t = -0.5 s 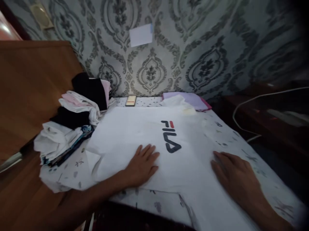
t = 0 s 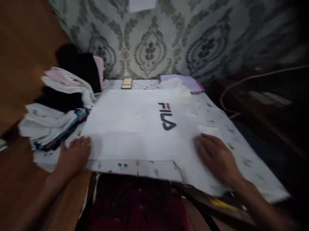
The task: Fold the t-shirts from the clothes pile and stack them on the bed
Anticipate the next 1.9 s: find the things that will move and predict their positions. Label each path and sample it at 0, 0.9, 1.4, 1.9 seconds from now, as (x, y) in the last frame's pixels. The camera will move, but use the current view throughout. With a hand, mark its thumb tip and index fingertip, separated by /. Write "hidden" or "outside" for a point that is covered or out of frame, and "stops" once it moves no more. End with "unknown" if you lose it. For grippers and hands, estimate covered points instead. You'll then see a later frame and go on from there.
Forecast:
left hand: (90, 146)/(93, 140) (156, 152)/(161, 143) (135, 114)/(134, 108) (109, 101)/(109, 99)
right hand: (199, 147)/(195, 141) (207, 190)/(201, 191) (161, 122)/(158, 114) (184, 106)/(184, 102)

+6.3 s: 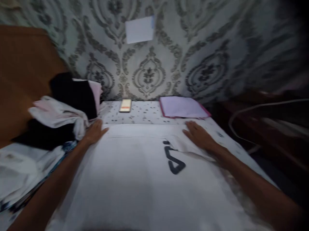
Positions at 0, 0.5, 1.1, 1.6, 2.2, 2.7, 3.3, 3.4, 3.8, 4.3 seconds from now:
white FILA t-shirt: (150, 170) (154, 167) (168, 171) (166, 174) (163, 177) (162, 179) (161, 177) (159, 175) (156, 172) (156, 173)
left hand: (106, 129)/(102, 123) (131, 129)/(132, 124) (192, 151)/(197, 153) (185, 149)/(193, 146) (185, 150)/(185, 146) (179, 145)/(182, 143) (176, 140)/(175, 140) (177, 137)/(178, 138) (171, 136)/(170, 131) (171, 141)/(169, 130)
right hand: (184, 132)/(184, 124) (216, 133)/(209, 127) (211, 131)/(200, 126) (214, 130)/(204, 124) (206, 160)/(200, 157) (212, 161)/(203, 156) (213, 147)/(207, 148) (211, 136)/(205, 136) (203, 126)/(201, 128) (187, 131)/(187, 123)

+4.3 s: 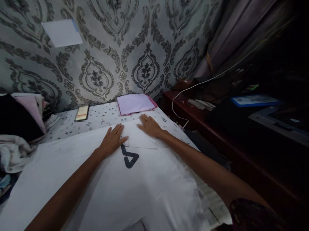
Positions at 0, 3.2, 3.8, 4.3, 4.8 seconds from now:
white FILA t-shirt: (116, 172) (105, 164) (121, 156) (127, 157) (126, 156)
left hand: (125, 137)/(124, 126) (101, 149)/(101, 146) (147, 133)/(144, 134) (156, 134)/(149, 132) (149, 130)/(143, 131)
right hand: (138, 124)/(139, 116) (183, 160)/(180, 153) (184, 164)/(181, 148) (184, 160)/(179, 145) (183, 157)/(178, 144)

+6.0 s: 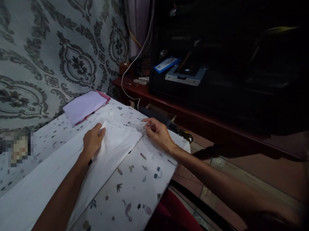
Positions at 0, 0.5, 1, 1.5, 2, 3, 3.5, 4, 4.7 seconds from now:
white FILA t-shirt: (87, 168) (82, 174) (70, 182) (65, 174) (66, 177) (56, 197) (52, 196) (55, 193) (58, 189)
left hand: (103, 129)/(103, 130) (103, 128)/(103, 130) (91, 146)/(92, 137) (103, 149)/(101, 137) (106, 149)/(103, 137) outside outside unknown
right hand: (145, 128)/(140, 122) (130, 136)/(129, 139) (104, 137)/(102, 134) (103, 138)/(99, 134) (112, 139)/(110, 128) (55, 199)/(55, 190) (85, 150)/(83, 145) (86, 150)/(86, 144) (84, 152)/(88, 143)

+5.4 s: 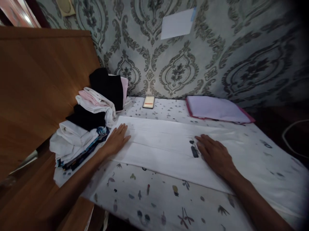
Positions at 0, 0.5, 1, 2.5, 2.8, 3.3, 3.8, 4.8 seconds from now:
left hand: (130, 137)/(128, 128) (131, 123)/(128, 117) (128, 120)/(127, 115) (129, 121)/(127, 115) (123, 117)/(124, 116) (120, 115)/(121, 113) (131, 123)/(132, 116) (129, 124)/(128, 117)
right hand: (199, 144)/(195, 138) (200, 144)/(195, 138) (204, 145)/(199, 138) (160, 132)/(156, 129) (161, 132)/(157, 127) (164, 129)/(167, 122) (164, 129)/(164, 123) (164, 130)/(164, 125)

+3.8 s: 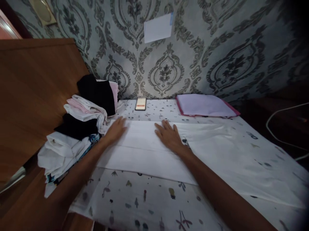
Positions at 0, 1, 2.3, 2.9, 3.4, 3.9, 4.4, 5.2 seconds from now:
white FILA t-shirt: (167, 151) (167, 151) (167, 151) (166, 149) (163, 152) (182, 157) (196, 157) (195, 155)
left hand: (123, 127)/(124, 120) (121, 129)/(120, 122) (113, 149)/(116, 136) (118, 120)/(117, 117) (113, 121)/(114, 118) (142, 111)/(140, 109) (170, 131)/(169, 125) (178, 120)/(171, 120)
right hand: (156, 131)/(156, 124) (157, 131)/(156, 126) (171, 161)/(169, 149) (102, 166)/(104, 161) (102, 161)/(100, 158) (145, 169)/(145, 168) (182, 169)/(181, 171) (195, 173)/(199, 177)

